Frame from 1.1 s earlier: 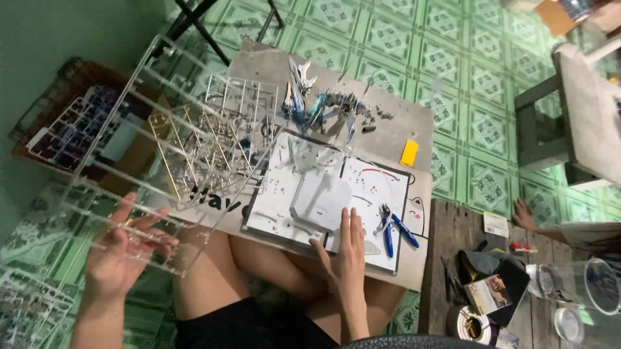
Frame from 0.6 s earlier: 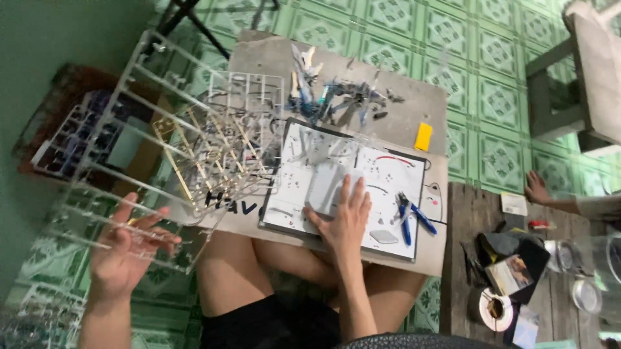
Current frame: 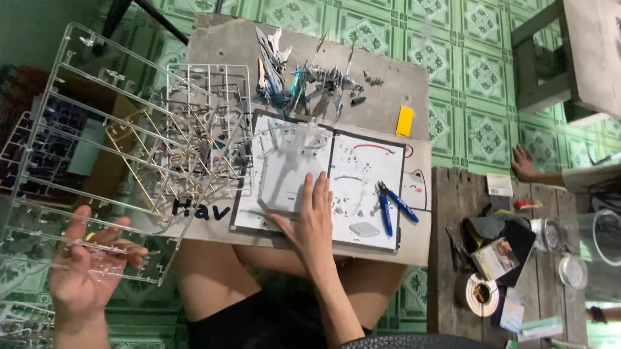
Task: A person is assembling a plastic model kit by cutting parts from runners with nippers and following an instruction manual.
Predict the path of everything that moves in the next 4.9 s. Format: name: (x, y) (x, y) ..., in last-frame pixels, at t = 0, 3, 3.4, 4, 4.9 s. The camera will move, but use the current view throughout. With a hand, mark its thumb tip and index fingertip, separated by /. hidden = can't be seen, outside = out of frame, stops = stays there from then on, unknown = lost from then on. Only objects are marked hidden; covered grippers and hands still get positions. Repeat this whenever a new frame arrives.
large clear plastic runner: (109, 155) (275, 254) (275, 235) (239, 260) (132, 280)
gold plastic runner: (163, 160) (163, 160) (159, 160) (128, 191) (103, 266)
light grey plastic runner: hidden hidden hidden (136, 184) (137, 230)
left hand: (80, 249)/(87, 208) (173, 274)/(191, 266) (119, 167)/(119, 162) (87, 190)/(93, 172) (62, 294)/(46, 315)
right hand: (270, 216)/(311, 174) (208, 204)/(209, 197) (172, 236)/(174, 226) (295, 261)/(292, 239) (154, 260)/(148, 238)

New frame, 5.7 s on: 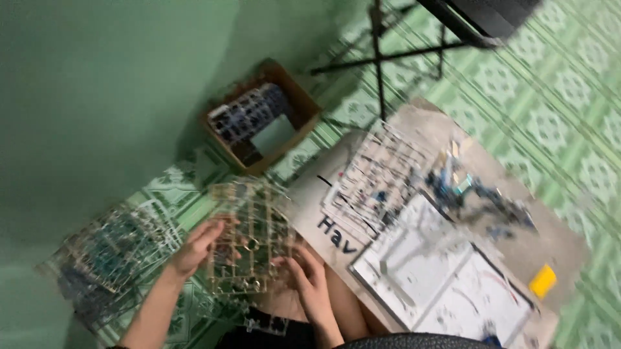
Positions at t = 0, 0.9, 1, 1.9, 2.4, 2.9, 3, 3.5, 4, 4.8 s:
large clear plastic runner: (250, 262) (276, 282) (279, 287) (289, 295) (282, 326) (297, 315) (296, 316) (272, 277) (266, 247) (331, 209)
gold plastic runner: (247, 239) (279, 242) (283, 245) (291, 270) (284, 300) (294, 298) (292, 295) (274, 249) (260, 219) (342, 193)
light grey plastic runner: (254, 218) (295, 223) (301, 226) (275, 208) (328, 188) (327, 190) (323, 201) (291, 226) (276, 209) hidden
left hand: (225, 225)/(237, 232) (243, 223)/(253, 213) (249, 225)/(258, 212) (243, 223)/(257, 223) (280, 202)/(305, 214) (277, 192)/(304, 198) (272, 201)/(299, 202) (239, 234)/(250, 220) (248, 206)/(255, 209) (339, 163)/(325, 161)
right hand: (291, 258)/(285, 244) (326, 267)/(325, 249) (332, 268)/(328, 248) (340, 296)/(326, 291) (324, 313)/(311, 311) (332, 313)/(326, 298) (334, 312)/(328, 293) (319, 269)/(308, 278) (350, 255)/(356, 235) (362, 252)/(370, 234)

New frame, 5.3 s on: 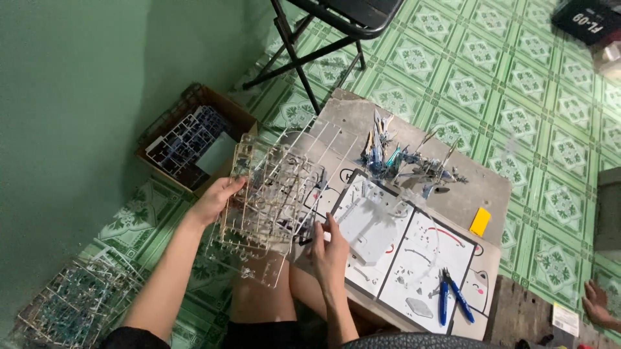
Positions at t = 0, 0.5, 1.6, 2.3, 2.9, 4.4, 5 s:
large clear plastic runner: (264, 215) (252, 236) (223, 217) (302, 187) (307, 195) stops
gold plastic runner: (264, 197) (253, 221) (225, 196) (309, 179) (318, 183) stops
white plastic runner: (291, 179) (282, 189) (258, 154) (332, 154) (348, 153) stops
dark grey plastic runner: hidden hidden (375, 262) (464, 292) (485, 283) (463, 249) (481, 263)
blue-handled nippers: (450, 294) (450, 294) (450, 294) (450, 294) (450, 294) (457, 334) (480, 348)
left hand: (243, 181)/(252, 186) (227, 203)/(223, 215) (195, 191)/(205, 178) (305, 165)/(286, 152) (278, 170)/(273, 159) (450, 305)/(452, 293) (469, 325)/(469, 311)
right hand: (318, 225)/(326, 212) (308, 245)/(306, 238) (359, 304)/(356, 295) (487, 343)/(474, 325) (508, 331)/(491, 310) (468, 333)/(470, 310) outside/(498, 323)

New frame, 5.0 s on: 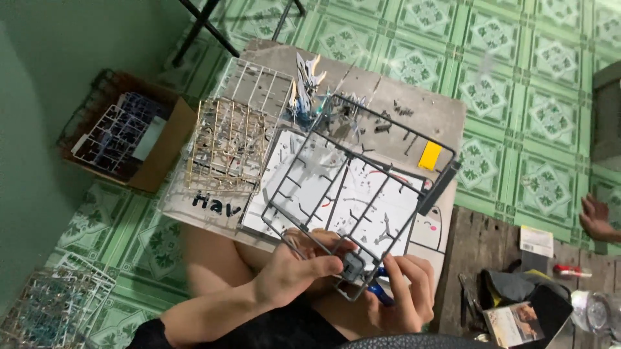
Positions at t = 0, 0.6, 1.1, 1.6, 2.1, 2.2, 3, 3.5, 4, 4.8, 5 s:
dark grey plastic runner: (361, 194) (384, 190) (386, 226) (388, 206) (408, 211) (411, 211) (413, 216) (434, 220) (463, 258) (451, 236) (437, 233)
blue-handled nippers: (378, 286) (412, 275) (420, 224) (453, 240) (401, 292) (397, 294) (391, 306) (419, 294) (401, 298) stops
left hand: (342, 265)/(354, 249) (318, 261)/(345, 255) (318, 274)/(373, 299) (341, 277)/(359, 242) (348, 282)/(361, 247) (347, 281)/(360, 251) (355, 302)/(370, 250) (360, 274)/(375, 244) (359, 268)/(377, 245) (378, 282)/(380, 252) (377, 288)/(378, 256)
right hand: (371, 288)/(386, 257) (398, 279)/(395, 246) (381, 226)/(391, 218) (430, 235)/(438, 220) (387, 284)/(409, 257) (382, 287)/(403, 259) (378, 302)/(398, 273) (405, 285)/(413, 260) (386, 292)/(401, 261) (388, 289)/(401, 263) (389, 285)/(411, 263)

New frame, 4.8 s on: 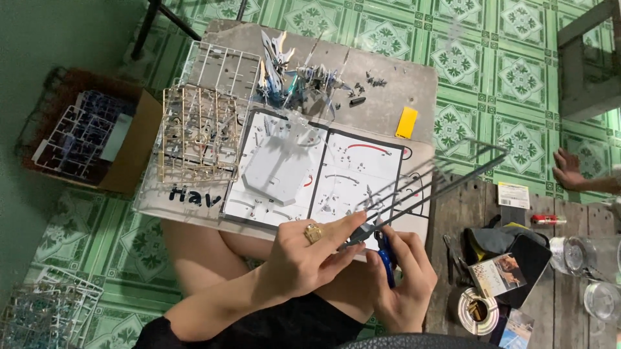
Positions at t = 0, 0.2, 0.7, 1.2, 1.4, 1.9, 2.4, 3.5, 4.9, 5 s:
dark grey plastic runner: (427, 189) (414, 188) (416, 185) (409, 174) (414, 172) (415, 170) (404, 170) (418, 172) (437, 186) (452, 198)
blue-handled nippers: (385, 255) (384, 255) (385, 265) (379, 273) (378, 272) (375, 272) (396, 274) (376, 267) (383, 271) (387, 273)
left hand: (361, 244)/(360, 214) (361, 249)/(358, 219) (363, 255)/(359, 227) (363, 261)/(359, 226) (363, 260)/(358, 228) (362, 254)/(355, 226) (361, 250)/(352, 218) (358, 253)/(360, 224) (368, 256)/(371, 227) (368, 253)/(372, 226)
right hand: (373, 251)/(384, 226) (373, 247)/(393, 223) (374, 252)/(394, 229) (366, 263)/(390, 235) (366, 266)/(389, 238) (363, 265)/(385, 238) (382, 267)/(401, 237) (372, 272)/(367, 257) (379, 274)/(372, 264) (382, 276)/(373, 265)

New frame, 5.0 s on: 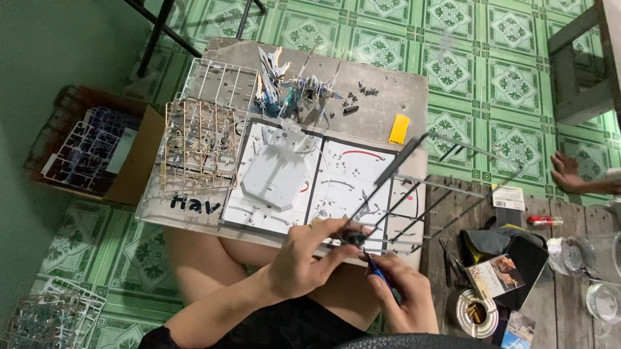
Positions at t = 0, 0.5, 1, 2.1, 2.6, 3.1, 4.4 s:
dark grey plastic runner: (432, 196) (410, 230) (400, 233) (339, 267) (337, 269) (330, 271) (299, 271)
blue-handled nippers: (377, 273) (386, 271) (377, 266) (387, 266) (387, 267) (384, 261) (383, 264)
left hand: (355, 251)/(359, 224) (351, 256)/(356, 227) (348, 255)/(356, 229) (347, 251)/(356, 244) (347, 251)/(360, 247) (346, 251)/(351, 251) (347, 266)/(329, 270)
right hand: (372, 276)/(364, 266) (377, 272)/(374, 258) (372, 267)/(364, 257) (376, 268)/(368, 262) (371, 269)/(366, 259) (371, 266)/(370, 259) (370, 277)/(379, 260)

